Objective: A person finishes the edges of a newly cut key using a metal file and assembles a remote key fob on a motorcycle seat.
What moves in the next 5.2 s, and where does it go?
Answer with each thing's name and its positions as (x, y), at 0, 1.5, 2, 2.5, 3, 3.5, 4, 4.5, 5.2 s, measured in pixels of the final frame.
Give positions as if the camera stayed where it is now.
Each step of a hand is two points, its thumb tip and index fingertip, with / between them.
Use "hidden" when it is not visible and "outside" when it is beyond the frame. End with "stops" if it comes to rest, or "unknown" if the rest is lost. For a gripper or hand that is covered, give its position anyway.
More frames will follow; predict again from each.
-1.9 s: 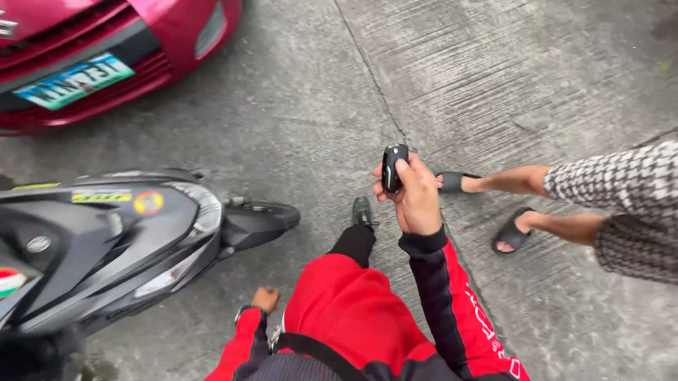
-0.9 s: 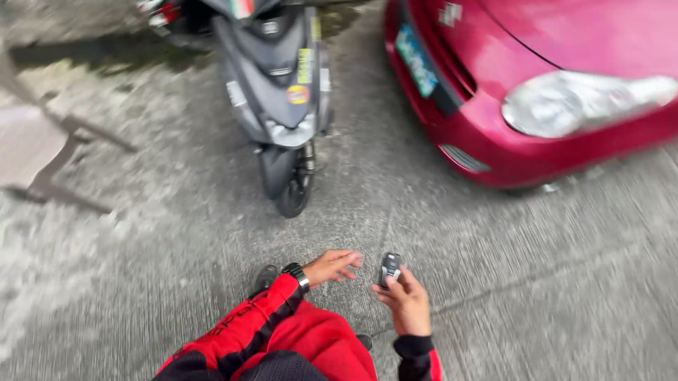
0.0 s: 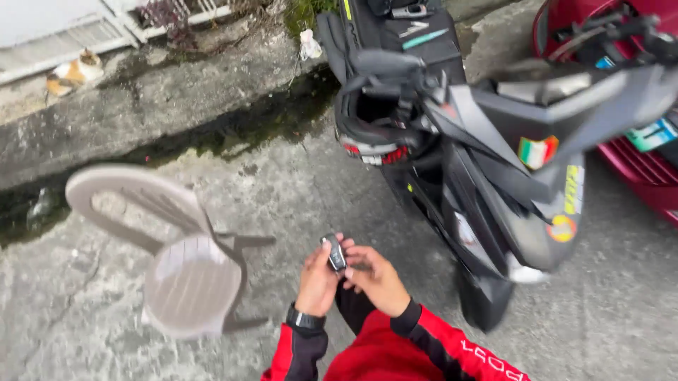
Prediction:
black remote key fob: (334, 253) (423, 22) (418, 31) stops
left hand: (327, 244)/(341, 236) outside outside unknown
right hand: (347, 272)/(348, 254) (414, 39)/(421, 42) (445, 18)/(447, 17) outside outside outside outside outside outside

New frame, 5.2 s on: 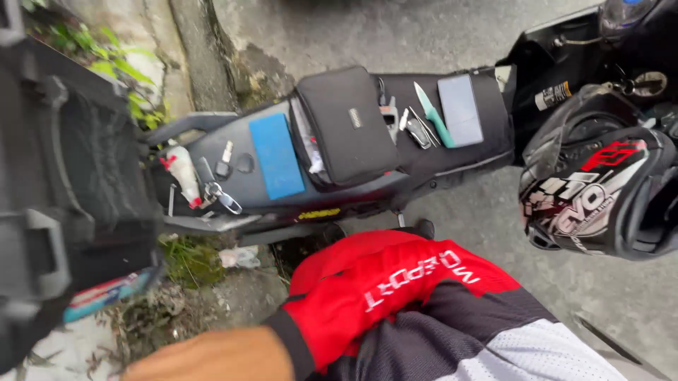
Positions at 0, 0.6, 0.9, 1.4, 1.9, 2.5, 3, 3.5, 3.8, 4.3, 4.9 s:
flat metal file with blue handle: hidden (485, 173) (501, 195) (503, 146) (427, 127) (380, 191) (378, 190) (351, 179) (417, 174) (367, 199) (353, 194)
small metal key blade: hidden hidden hidden (462, 133) (422, 185) (374, 200) (383, 202) (368, 199) (358, 197) (360, 212) hidden
left hand: (160, 330)/(187, 292) (409, 104)/(407, 102) (397, 110)/(394, 110) (460, 132)/(447, 129) (424, 194)/(421, 180) (373, 201)/(381, 194) (364, 193)/(371, 189) (360, 197)/(369, 196) (354, 201)/(366, 187) (355, 214)/(363, 201) (338, 210)/(347, 206)
right hand: outside (485, 193)/(476, 197) (506, 221)/(494, 224) (503, 172)/(491, 157) (438, 176)/(426, 167) (410, 220)/(398, 193) (407, 220)/(395, 202) (403, 218)/(384, 205) (424, 209)/(420, 186) (399, 228)/(388, 209) (393, 227)/(379, 215)

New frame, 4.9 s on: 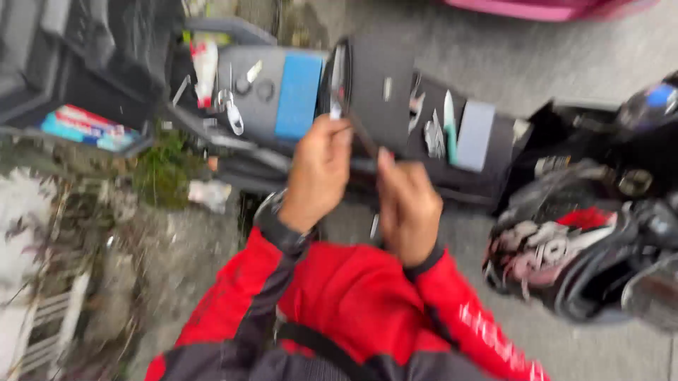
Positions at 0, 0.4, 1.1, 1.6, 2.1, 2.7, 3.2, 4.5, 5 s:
flat metal file with blue handle: (363, 138) (360, 118) (362, 119) (383, 120) (377, 147) (441, 95) (425, 102) (410, 99) (393, 102)
small metal key blade: hidden hidden (373, 143) (372, 146) (356, 141) (398, 148) (401, 131) (393, 110) (376, 103)
left hand: (345, 145)/(353, 148) (359, 138)/(370, 136) (368, 143)/(382, 141) (368, 150)/(381, 146) (362, 142)/(374, 135) (384, 139)/(396, 137) (391, 137)/(406, 127) (383, 117)/(403, 106) (367, 113)/(385, 102)
right hand: (384, 185)/(379, 165) (393, 176)/(381, 157) (399, 155)/(394, 129) (402, 180)/(406, 145) (397, 177)/(398, 147) (452, 147)/(460, 118) (433, 168)/(446, 136) (431, 152)/(437, 124) (416, 156)/(417, 128)

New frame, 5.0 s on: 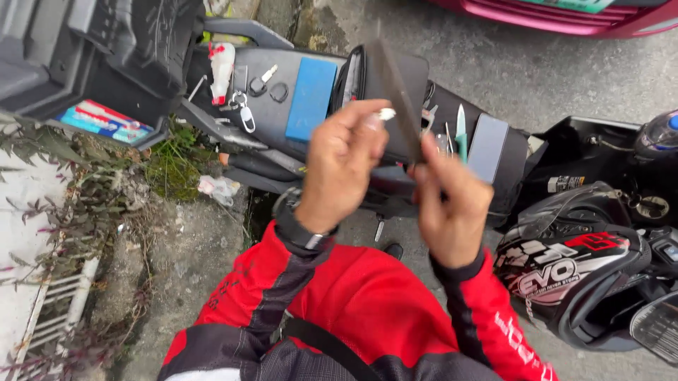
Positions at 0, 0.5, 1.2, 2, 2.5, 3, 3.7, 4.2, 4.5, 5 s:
flat metal file with blue handle: (403, 114) (400, 148) (446, 128) (420, 114) (405, 96) (392, 127) (403, 96) (387, 100) (371, 143) (462, 116)
small metal key blade: (386, 113) (376, 123) (403, 132) (403, 129) hidden hidden (388, 111) (372, 105) (352, 123) (281, 167)
left hand: (376, 123)/(394, 113) (381, 133)/(398, 125) (388, 131)/(414, 135) (394, 131)/(413, 126) (376, 123)/(391, 113) (377, 123)/(392, 121) (374, 113)/(393, 104) (355, 108)/(375, 98) (354, 128)/(367, 121) (278, 170)/(279, 164)
right hand: (422, 169)/(425, 142) (417, 177)/(421, 152) (452, 173)/(458, 137) (432, 169)/(438, 134) (415, 160)/(417, 130) (407, 170)/(411, 144) (418, 153)/(428, 127) (402, 157)/(403, 133) (393, 173)/(390, 154) (456, 146)/(463, 129)

